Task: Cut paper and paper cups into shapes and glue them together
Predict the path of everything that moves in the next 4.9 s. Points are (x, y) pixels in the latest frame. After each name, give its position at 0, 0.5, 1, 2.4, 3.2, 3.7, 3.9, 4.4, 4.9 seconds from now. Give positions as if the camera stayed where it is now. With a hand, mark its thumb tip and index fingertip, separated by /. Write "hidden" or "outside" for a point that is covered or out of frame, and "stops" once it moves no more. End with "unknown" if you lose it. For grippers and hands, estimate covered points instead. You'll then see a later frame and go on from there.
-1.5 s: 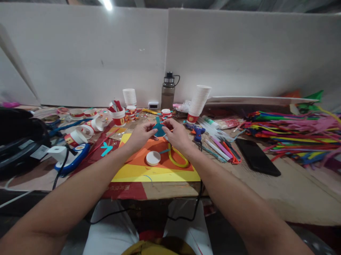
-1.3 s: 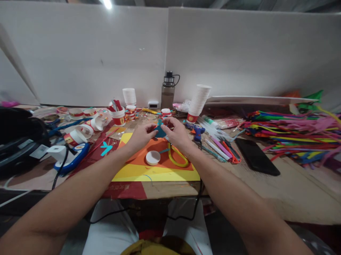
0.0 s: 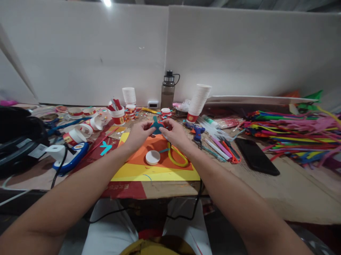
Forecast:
teal paper circle with tab: (157, 128) (161, 130) (163, 131) (161, 128) (150, 123) (149, 123) (149, 122) (147, 122) (145, 123)
blue hot glue gun: (198, 130) (198, 130) (198, 130) (198, 130) (195, 127) (195, 125) (194, 125) (198, 115) (180, 115)
left hand: (159, 128)/(159, 127) (158, 132)/(163, 129) (163, 132)/(166, 131) (158, 124)/(160, 126) (145, 120)/(145, 121) (149, 123)/(147, 122) (149, 122)/(147, 121) (148, 121)/(145, 121) (146, 121)/(142, 123)
right hand: (160, 127)/(160, 126) (163, 124)/(162, 125) (163, 124)/(162, 125) (162, 127)/(163, 122) (191, 127)/(197, 129) (193, 128)/(199, 127) (195, 126)/(197, 129) (200, 125)/(198, 121) (177, 123)/(178, 121)

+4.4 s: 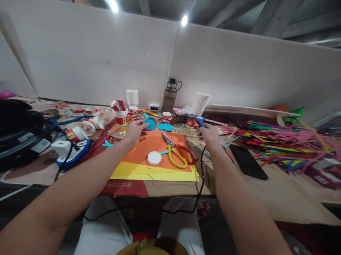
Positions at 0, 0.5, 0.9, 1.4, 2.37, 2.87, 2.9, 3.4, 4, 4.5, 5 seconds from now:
blue hot glue gun: (198, 121) (183, 120) (170, 126) (168, 127) (168, 128) (168, 128) (168, 128) (169, 126) (197, 126) (193, 136) (193, 136)
right hand: (199, 131)/(197, 127) (179, 127)/(180, 126) (170, 136)/(168, 130) (168, 137)/(166, 131) (168, 137)/(166, 132) (168, 137)/(166, 133) (168, 137)/(166, 133) (168, 136)/(167, 133) (191, 130)/(190, 131) (180, 135)/(180, 134) (164, 148)/(166, 149)

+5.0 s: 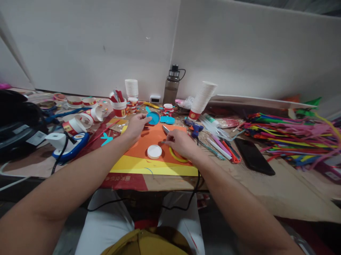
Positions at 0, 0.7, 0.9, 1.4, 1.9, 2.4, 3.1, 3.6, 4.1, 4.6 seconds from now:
teal paper circle with tab: (153, 118) (161, 122) (161, 121) (162, 122) (161, 123) (158, 122) (158, 122) (158, 123) stops
small teal paper strip: (164, 142) (165, 129) (165, 128) (165, 129) (164, 129) (164, 128) (164, 129) (163, 130) stops
left hand: (154, 117)/(151, 118) (161, 120)/(157, 121) (161, 121)/(158, 121) (163, 121)/(159, 121) (165, 125)/(159, 122) (162, 123)/(157, 120) (163, 124)/(158, 121) (163, 125)/(159, 122) (160, 124)/(157, 123) (161, 129)/(158, 123)
right hand: (165, 141)/(167, 143) (163, 126)/(170, 128) (163, 126)/(170, 127) (163, 126)/(171, 127) (162, 127)/(169, 128) (166, 123)/(169, 130) (163, 129)/(167, 133) stops

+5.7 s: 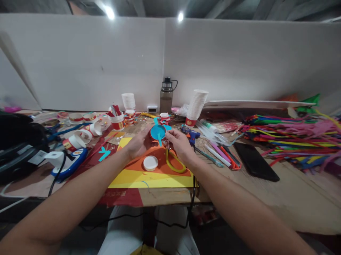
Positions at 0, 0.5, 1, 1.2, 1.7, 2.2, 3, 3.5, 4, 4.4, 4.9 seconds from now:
teal paper circle with tab: (158, 132) (156, 135) (155, 139) (157, 142) (158, 143) (158, 141) (151, 144) (152, 149) stops
small teal paper strip: (160, 141) (158, 143) (154, 147) (155, 149) (155, 150) (155, 147) (155, 152) stops
cut paper cup with orange top: (149, 138) (148, 141) (151, 141) (152, 141) (154, 142) (152, 140) (136, 127) (141, 128) (145, 128) stops
left hand: (151, 124)/(159, 130) (151, 128)/(164, 131) (154, 128)/(163, 136) (157, 132)/(162, 137) (158, 135)/(163, 138) (156, 132)/(160, 135) (133, 117)/(140, 122) (138, 119)/(144, 121) (140, 120)/(148, 122) (137, 120)/(150, 125) (141, 121)/(146, 122)
right hand: (163, 133)/(165, 136) (163, 135)/(163, 137) (167, 131)/(165, 132) (165, 133)/(163, 131) (164, 135)/(164, 136) (165, 133)/(166, 135) (156, 143)/(155, 144) (167, 143)/(161, 142) (171, 138)/(170, 140) (178, 129)/(176, 131) (195, 117)/(195, 120)

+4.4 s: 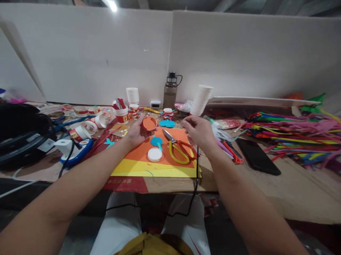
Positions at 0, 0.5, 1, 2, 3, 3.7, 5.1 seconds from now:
blue hot glue gun: (197, 129) (197, 129) (197, 129) (197, 129) (195, 128) (202, 117) (173, 133)
cut paper cup with orange top: (149, 125) (150, 122) (148, 119) (144, 118) hidden hidden hidden
left hand: (143, 112)/(155, 119) (146, 114)/(151, 116) (142, 109)/(150, 112) (138, 107)/(147, 112) (151, 143)/(155, 144) (150, 144)/(154, 145) (151, 146)/(153, 148)
right hand: (183, 122)/(181, 125) (201, 110)/(201, 113) (181, 127)/(179, 129) (189, 127)/(186, 129) (192, 132)/(194, 130) (201, 126)/(203, 124) (174, 139)/(172, 136)

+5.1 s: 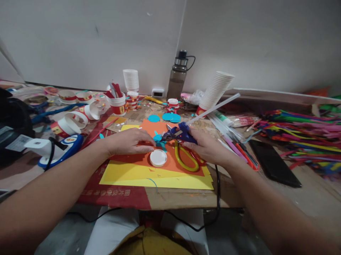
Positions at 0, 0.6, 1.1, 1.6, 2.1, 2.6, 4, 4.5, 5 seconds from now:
right hand: (182, 141)/(179, 136) (182, 141)/(181, 138) (182, 140)/(182, 136) (177, 143)/(178, 139) (178, 140)/(177, 135) (185, 142)/(187, 141) (182, 138)/(183, 137) (179, 139)/(179, 135) (179, 142)/(180, 141)

